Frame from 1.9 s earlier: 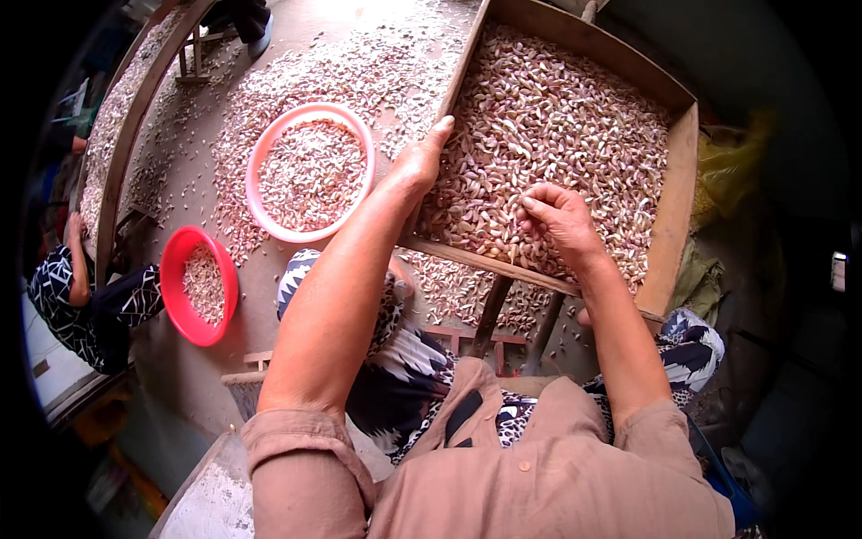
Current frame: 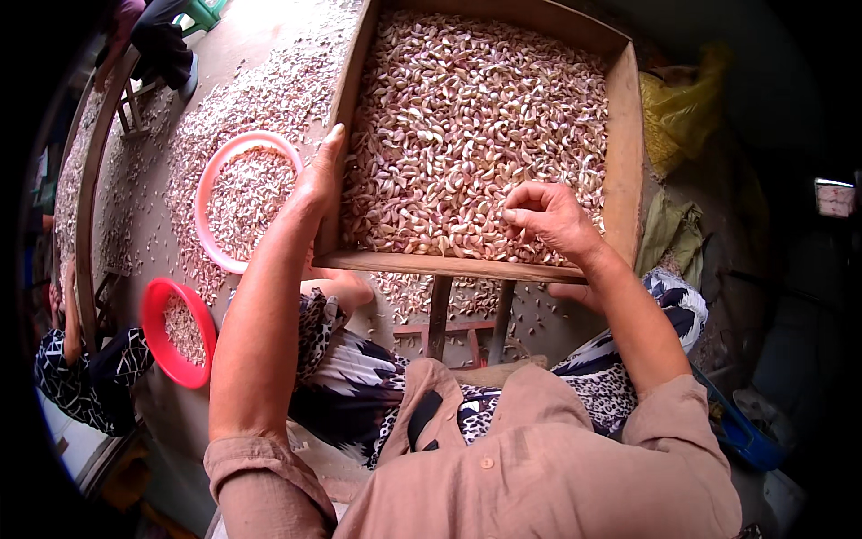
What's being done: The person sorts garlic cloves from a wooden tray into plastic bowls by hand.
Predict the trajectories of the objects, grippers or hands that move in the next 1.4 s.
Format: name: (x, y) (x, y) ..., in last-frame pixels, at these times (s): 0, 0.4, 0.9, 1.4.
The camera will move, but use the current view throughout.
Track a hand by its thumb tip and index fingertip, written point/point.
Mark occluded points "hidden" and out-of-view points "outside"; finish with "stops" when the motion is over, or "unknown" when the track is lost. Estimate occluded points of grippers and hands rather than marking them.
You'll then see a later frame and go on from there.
right hand: (509, 212)/(505, 213) (575, 147)/(571, 149) (590, 221)/(587, 195) (576, 224)/(575, 186)

